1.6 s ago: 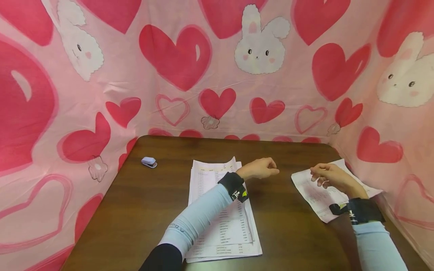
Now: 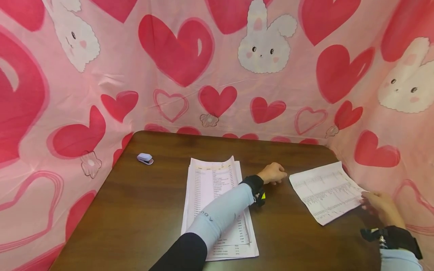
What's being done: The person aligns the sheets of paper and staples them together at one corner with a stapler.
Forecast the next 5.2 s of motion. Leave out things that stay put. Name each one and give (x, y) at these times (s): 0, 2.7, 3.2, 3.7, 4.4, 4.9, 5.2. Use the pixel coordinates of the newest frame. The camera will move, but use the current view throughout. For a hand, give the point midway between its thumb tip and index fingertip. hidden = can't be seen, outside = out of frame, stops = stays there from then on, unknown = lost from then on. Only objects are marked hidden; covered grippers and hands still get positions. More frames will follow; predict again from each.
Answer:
printed sheet of paper: (328, 192) (322, 178) (311, 172) (301, 168) (285, 164) (271, 163) (263, 164)
left hand: (284, 174) (278, 184) (268, 183) (260, 183) (244, 184) (231, 186) (224, 187)

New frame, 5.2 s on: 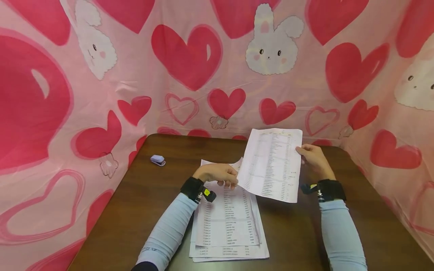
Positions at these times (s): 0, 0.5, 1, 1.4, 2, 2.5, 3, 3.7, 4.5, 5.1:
printed sheet of paper: (272, 164) (259, 163) (252, 166) (245, 170) (232, 175) (229, 181) (226, 187) (227, 195) (222, 195) (222, 192)
stack of printed papers: (229, 210) (229, 210) (229, 210) (229, 210) (229, 210) (229, 210) (229, 210) (229, 210) (223, 205) (224, 198)
left hand: (233, 187) (234, 170) (225, 155) (217, 158) (200, 167) (197, 176) (195, 181) (196, 189) (197, 182) (202, 173)
right hand: (296, 149) (281, 146) (272, 148) (266, 151) (253, 156) (247, 159) (244, 166) (247, 178) stops

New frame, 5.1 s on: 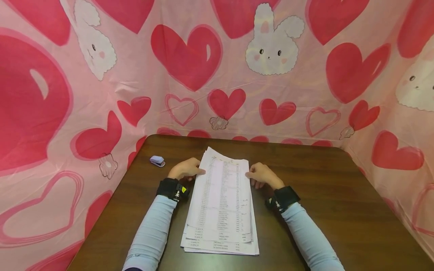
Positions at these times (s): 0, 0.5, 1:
printed sheet of paper: (222, 193) (222, 179) (222, 157)
stack of printed papers: (221, 202) (220, 184) (219, 160)
left hand: (202, 174) (200, 155) (197, 137)
right hand: (246, 178) (244, 163) (249, 144)

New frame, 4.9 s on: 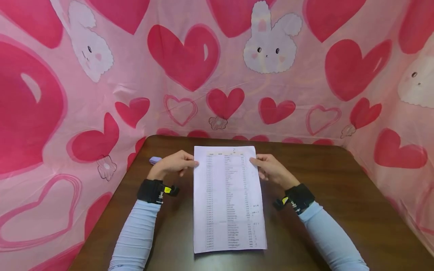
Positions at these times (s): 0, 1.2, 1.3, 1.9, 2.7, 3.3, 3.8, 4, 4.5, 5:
printed sheet of paper: (228, 196) (225, 211) stops
stack of printed papers: (228, 197) (225, 213) stops
small lavender stapler: (155, 160) (155, 160) (155, 160) (155, 160) (157, 161) (167, 154) (210, 147) (227, 149) (241, 158) (240, 162)
left hand: (194, 169) (196, 186) (194, 183) (160, 155) (151, 162) (162, 156) (205, 148) (223, 150) (237, 158) (237, 155)
right hand: (247, 161) (245, 185) (246, 182) (216, 160) (160, 161) (168, 156) (209, 151) (227, 153) (241, 162) (239, 162)

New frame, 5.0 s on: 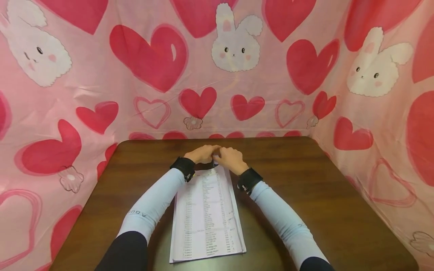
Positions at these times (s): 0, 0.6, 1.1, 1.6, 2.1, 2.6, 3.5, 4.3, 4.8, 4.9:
printed sheet of paper: (205, 210) (205, 210) (205, 210) (205, 210) (205, 210) (201, 212) (194, 205) stops
stack of printed papers: (205, 212) (205, 212) (205, 212) (205, 211) (205, 212) (201, 214) (194, 206) stops
left hand: (213, 154) (189, 172) (187, 181) (203, 174) (204, 170) (203, 173) (200, 167) (204, 154) (211, 154) (210, 155)
right hand: (215, 160) (220, 166) (220, 172) (221, 172) (220, 172) (219, 172) (217, 166) (217, 156) (212, 158) (212, 157)

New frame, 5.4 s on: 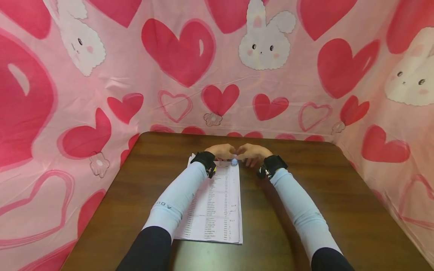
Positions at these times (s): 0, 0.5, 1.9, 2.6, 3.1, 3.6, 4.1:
small lavender stapler: (235, 160) (234, 161) (234, 161) (234, 161) (234, 160) (234, 158) (253, 160)
left hand: (233, 156) (232, 159) (232, 159) (232, 160) (230, 155) (230, 161) (247, 160)
right hand: (233, 156) (232, 160) (235, 163) (235, 163) (236, 153) (233, 160) (255, 162)

